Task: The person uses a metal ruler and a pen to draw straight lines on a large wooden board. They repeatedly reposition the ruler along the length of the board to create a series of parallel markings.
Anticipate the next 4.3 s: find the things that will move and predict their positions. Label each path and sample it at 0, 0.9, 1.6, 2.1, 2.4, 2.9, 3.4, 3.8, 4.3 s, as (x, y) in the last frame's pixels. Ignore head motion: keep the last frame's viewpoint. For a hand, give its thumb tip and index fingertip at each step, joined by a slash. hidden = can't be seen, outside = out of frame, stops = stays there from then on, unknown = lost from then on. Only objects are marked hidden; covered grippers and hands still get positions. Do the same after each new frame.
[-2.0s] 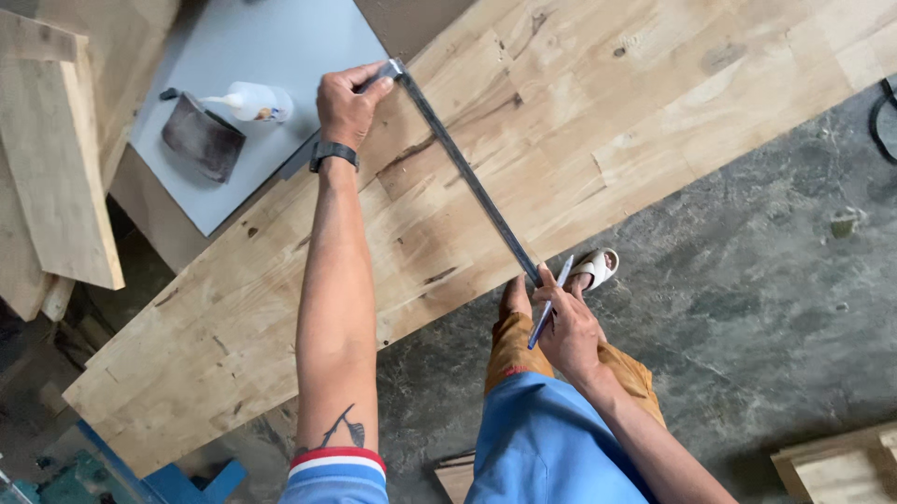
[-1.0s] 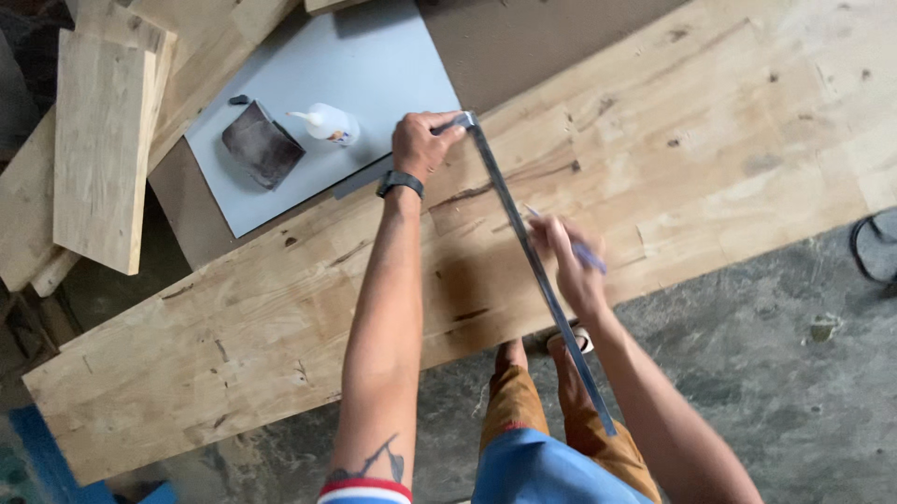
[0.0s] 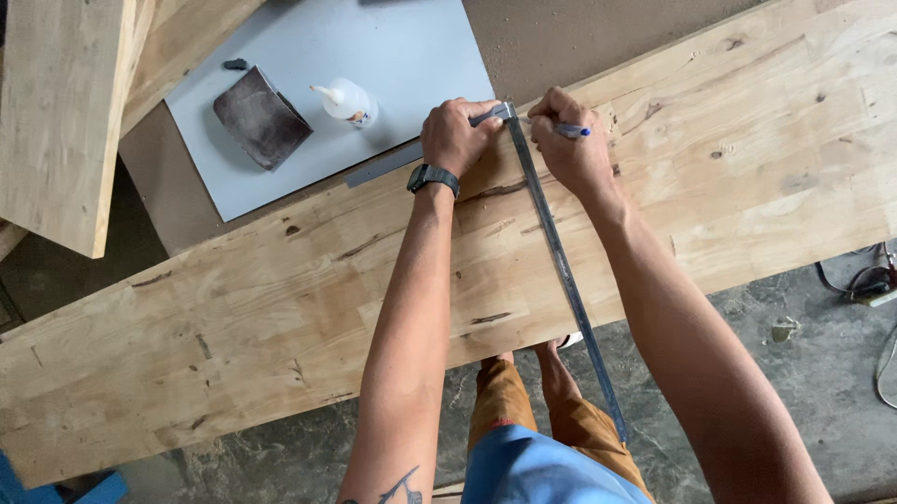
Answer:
metal L-shaped ruler: (551, 235) (547, 240) (480, 424) (378, 412) outside (543, 207) (544, 198) (539, 183) (538, 191)
blue and white pen: (559, 127) (699, 314) outside (872, 358) (753, 275) (748, 263) stops
left hand: (500, 119)/(500, 105) (490, 126)/(493, 105) (307, 382)/(311, 399) outside outside (562, 345)/(577, 325) (564, 337)/(594, 305) (546, 349)/(588, 299) (545, 348)/(586, 292)
right hand: (542, 125)/(534, 128) (676, 287)/(663, 302) (654, 479)/(668, 499) (819, 340)/(854, 317) (710, 287)/(743, 265) (701, 280)/(735, 256) stops

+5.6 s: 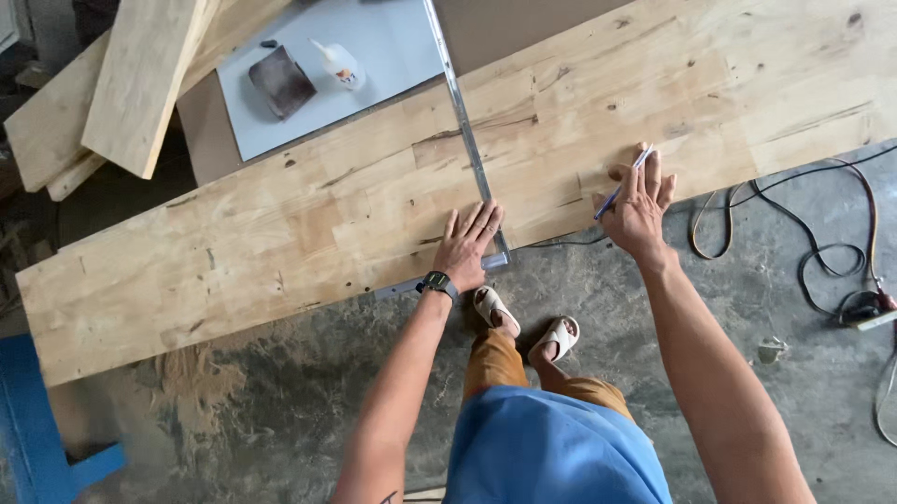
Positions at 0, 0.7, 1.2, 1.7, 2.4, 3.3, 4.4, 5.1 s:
metal L-shaped ruler: (462, 119) (462, 115) (464, 121) (459, 127) (393, 264) (270, 206) stops
blue and white pen: (624, 182) (623, 182) (625, 182) (625, 180) (620, 172) (405, 282) (325, 324) (328, 322)
left hand: (475, 267)/(500, 207) (476, 270)/(501, 211) (473, 263)/(503, 211) (459, 271)/(484, 230) (371, 396)/(384, 375) (295, 309)/(296, 289) (277, 326)/(289, 280) (288, 340)/(290, 274)
right hand: (593, 199)/(613, 174) (592, 201)/(613, 174) (595, 200)/(615, 174) (595, 199)/(615, 174) (604, 195)/(616, 160) (397, 294)/(396, 263) (315, 310)/(314, 312) (319, 310)/(321, 308)

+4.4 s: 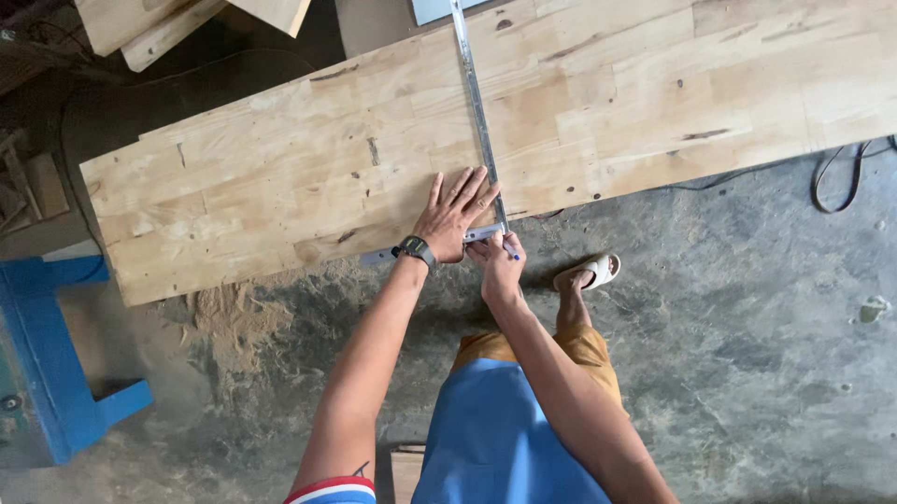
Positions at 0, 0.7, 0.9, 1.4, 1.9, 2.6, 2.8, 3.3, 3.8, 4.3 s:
metal L-shaped ruler: (475, 98) (472, 97) (474, 97) (473, 96) (466, 71) (469, 64) (469, 64) (470, 70) (471, 81) (470, 79)
blue and white pen: (509, 248) (509, 247) (510, 246) (511, 242) (556, 170) (495, 19) (494, 20) (497, 41) (533, 177) (532, 181)
left hand: (459, 245)/(498, 185) (475, 262)/(495, 180) (472, 258)/(495, 181) (479, 259)/(495, 180) (455, 242)/(496, 182) (461, 249)/(494, 187) (464, 252)/(495, 186) (463, 251)/(496, 184) (459, 248)/(495, 182) (459, 243)/(492, 185)
right hand: (497, 231)/(492, 234) (499, 231)/(497, 230) (500, 232)/(499, 230) (500, 232)/(499, 231) (542, 132)/(530, 122) (472, 21)/(467, 19) (473, 24)/(467, 21) (480, 51)/(477, 59) (511, 173)/(507, 171) (507, 170)/(506, 166)

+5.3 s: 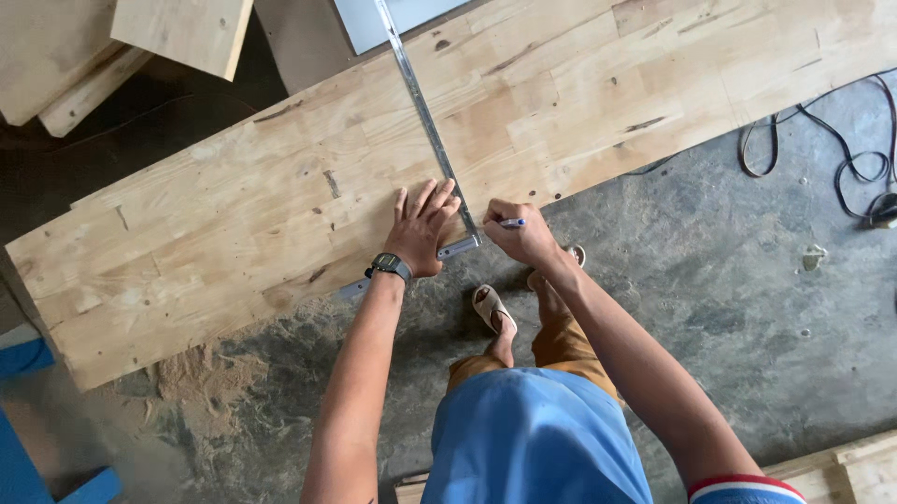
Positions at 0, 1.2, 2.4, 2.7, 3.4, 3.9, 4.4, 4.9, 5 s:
metal L-shaped ruler: (421, 105) (412, 93) (454, 201) (446, 184) (454, 193) stops
blue and white pen: (507, 223) (509, 219) (543, 316) (503, 315) (595, 153) stops
left hand: (431, 262)/(457, 203) (433, 262)/(458, 204) (355, 90)/(352, 86) (387, 58)/(384, 51) (388, 55)/(381, 43) stops
right hand: (484, 227)/(489, 226) (484, 229)/(491, 233) (525, 305)/(527, 306) (489, 298)/(490, 301) (557, 165)/(583, 149) (561, 161)/(584, 145) (562, 158)/(580, 144) stops

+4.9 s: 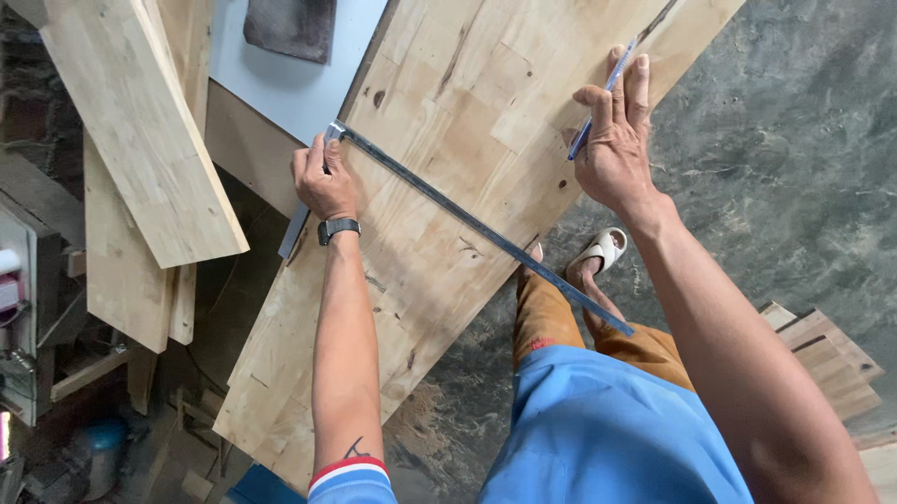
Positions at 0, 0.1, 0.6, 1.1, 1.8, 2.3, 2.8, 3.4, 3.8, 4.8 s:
metal L-shaped ruler: (476, 225) (475, 226) (474, 224) (474, 225) (410, 238) outside (157, 501) (290, 364) (292, 330) (282, 342)
blue and white pen: (600, 101) (601, 100) (601, 101) (599, 103) (592, 111) (666, 115) (553, 393) (432, 434) (422, 387) (399, 399)
left hand: (331, 141)/(324, 135) (331, 142)/(325, 136) (335, 142)/(324, 138) (332, 142)/(322, 138) (259, 232)/(262, 214) outside outside (387, 449)/(386, 438) (380, 436)/(361, 410) (374, 434)/(358, 393)
right hand: (560, 125)/(575, 101) (561, 125)/(575, 101) (565, 139)/(579, 101) (563, 132)/(576, 103) (562, 129)/(569, 97) (638, 115)/(668, 123) (542, 381)/(542, 373) (410, 420)/(406, 419) (413, 376)/(413, 376) (394, 396)/(398, 395)

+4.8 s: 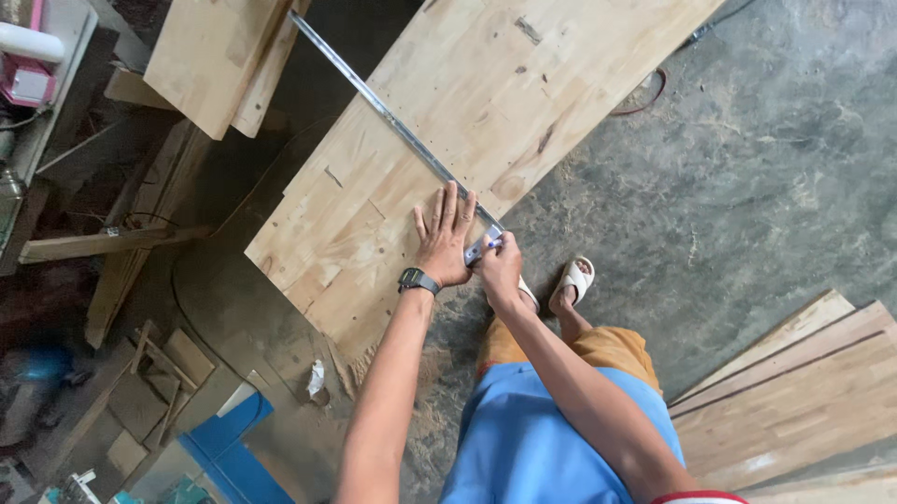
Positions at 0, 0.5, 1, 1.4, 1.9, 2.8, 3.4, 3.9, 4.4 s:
metal L-shaped ruler: (392, 120) (393, 122) (392, 122) (390, 120) (395, 128) (397, 128) (400, 130) (394, 127) (247, 285)
blue and white pen: (492, 242) (491, 245) (495, 247) (545, 202) (502, 180) (513, 194) (495, 177) (532, 191) (590, 124)
left hand: (467, 263)/(471, 192) (469, 261)/(473, 194) (469, 261)/(472, 195) (461, 266)/(474, 202) (475, 274)/(474, 204) (462, 268)/(475, 204) (463, 269)/(474, 201) (454, 264)/(475, 204) (149, 452)/(201, 399)
right hand: (488, 237)/(491, 239) (488, 239)/(492, 241) (485, 240)/(492, 242) (553, 186)/(527, 178) (479, 191)/(478, 186) (496, 209)/(507, 208) (476, 191)/(484, 190) (509, 211)/(510, 210) (552, 134)/(559, 102)

